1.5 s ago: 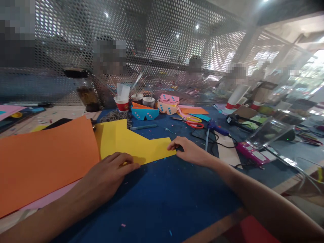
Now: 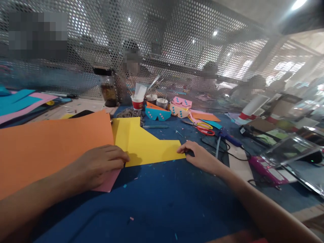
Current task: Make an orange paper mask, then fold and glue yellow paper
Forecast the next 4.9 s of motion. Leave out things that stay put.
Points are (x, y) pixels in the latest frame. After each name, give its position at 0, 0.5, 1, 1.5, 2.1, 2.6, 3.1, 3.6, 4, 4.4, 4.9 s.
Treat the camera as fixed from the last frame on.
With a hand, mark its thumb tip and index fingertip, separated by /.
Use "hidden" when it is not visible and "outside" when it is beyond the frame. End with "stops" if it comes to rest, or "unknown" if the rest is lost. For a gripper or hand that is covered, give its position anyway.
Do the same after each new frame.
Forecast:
folded yellow paper sheet: (144, 147) (144, 147) (147, 145) (149, 169) (144, 172) (148, 177) (146, 186) stops
left hand: (117, 163)/(125, 171) (119, 154)/(128, 153) (116, 144)/(123, 138) (151, 132)/(152, 128) (149, 153)/(143, 154) (150, 162)/(151, 156) (141, 159)/(140, 151) (164, 165)/(167, 152) (164, 166)/(164, 149) stops
right hand: (190, 157)/(178, 153) (173, 151)/(170, 138) (178, 149)/(175, 146) (200, 149)/(194, 159) (191, 131)/(185, 133) (179, 139)/(179, 125) (176, 146)/(173, 137) (175, 143)/(172, 143) (177, 143)/(173, 144) stops

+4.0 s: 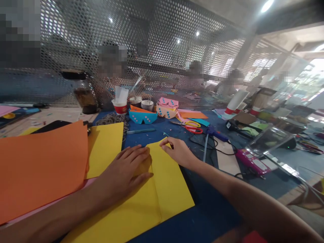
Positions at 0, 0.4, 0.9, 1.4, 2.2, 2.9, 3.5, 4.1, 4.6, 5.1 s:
folded yellow paper sheet: (135, 202) (134, 201) (134, 200) (134, 200) (135, 202) (133, 206) (133, 209) (131, 209) (134, 202) (137, 204)
left hand: (151, 174)/(151, 154) (151, 172)/(150, 152) (150, 172)/(151, 153) (150, 170)/(150, 151) (146, 148)/(143, 153) (142, 152)/(141, 156) (141, 154)/(141, 158) (140, 154)/(138, 158) (142, 159)/(145, 154) (142, 168)/(148, 160)
right hand: (164, 146)/(161, 147) (163, 146)/(160, 147) (165, 148)/(160, 149) (165, 147)/(160, 147) (161, 143)/(157, 138) (146, 149)/(145, 151) (146, 153)/(144, 154) (144, 150)/(144, 151) (158, 144)/(161, 147) (166, 150)/(161, 142)

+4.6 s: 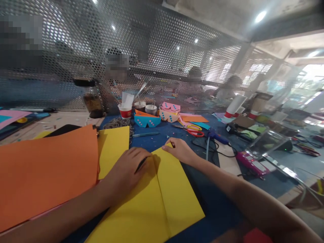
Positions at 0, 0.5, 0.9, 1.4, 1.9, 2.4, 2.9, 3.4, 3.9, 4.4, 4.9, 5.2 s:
folded yellow paper sheet: (142, 201) (145, 203) (145, 205) (145, 204) (147, 198) (147, 199) (148, 188) (149, 188) (150, 183) (149, 179) (149, 171) (148, 169)
left hand: (149, 160)/(152, 156) (149, 169)/(154, 162) (149, 170)/(153, 159) (149, 170)/(153, 159) (149, 175)/(156, 165) (149, 175)/(156, 169) (152, 176)/(158, 165) (153, 179)/(159, 166) (153, 176)/(159, 162) (157, 186)/(162, 166) (157, 182)/(162, 164) (158, 189)/(164, 169)
right hand: (163, 147)/(165, 149) (170, 152)/(165, 145) (171, 154)/(165, 148) (169, 154)/(166, 147) (171, 151)/(168, 150) (175, 156)/(167, 155) (173, 153)/(169, 151) (174, 157)/(168, 155) (174, 156)/(168, 155) (174, 159)/(168, 158) (175, 157)/(168, 156) (173, 159)/(168, 155)

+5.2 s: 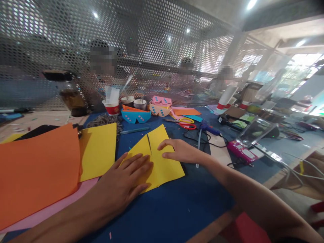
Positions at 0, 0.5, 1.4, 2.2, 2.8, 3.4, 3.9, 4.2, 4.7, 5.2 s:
yellow paper strip: hidden (166, 157) (168, 158) (168, 156) (169, 150) (182, 117) (194, 97) (185, 106) (180, 113) (187, 113)
left hand: (148, 185)/(155, 164) (147, 184)/(154, 166) (145, 184)/(156, 174) (142, 190)/(157, 184) (140, 190)/(158, 184) (145, 191)/(155, 184) (145, 192)/(156, 184) (143, 194)/(155, 184) (145, 191)/(156, 184) (146, 188)/(160, 183)
right hand: (164, 154)/(158, 150) (164, 158)/(157, 152) (170, 164)/(162, 165) (171, 165)/(164, 165) (173, 162)/(166, 161) (178, 125)/(176, 124) (182, 100)/(184, 100) (177, 103)/(179, 102) (181, 109)/(183, 108) (147, 145)/(149, 139)

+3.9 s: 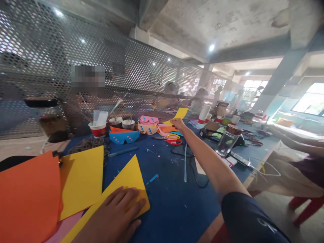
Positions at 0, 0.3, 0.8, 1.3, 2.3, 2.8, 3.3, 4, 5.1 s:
folded yellow paper sheet: (125, 186) (125, 186) (123, 188) (127, 187) (126, 198) (125, 208) (124, 213) (122, 220) (122, 217)
yellow paper strip: (178, 117) (171, 124) (167, 131) (173, 132) stops
left hand: (136, 220)/(147, 208) (133, 223)/(147, 208) (136, 219)/(147, 207) (138, 214)/(151, 205) (127, 192)/(127, 170) (127, 187)/(129, 169) (126, 189)/(128, 170) (127, 188)/(125, 170) (131, 180)/(131, 172)
right hand: (168, 119)/(170, 119) (164, 122)/(165, 121) (167, 127)/(169, 126) (137, 167)/(139, 160) (139, 171)/(139, 156) (140, 170)/(139, 156) (140, 173)/(137, 158) (138, 177)/(134, 161) (139, 162)/(144, 166)

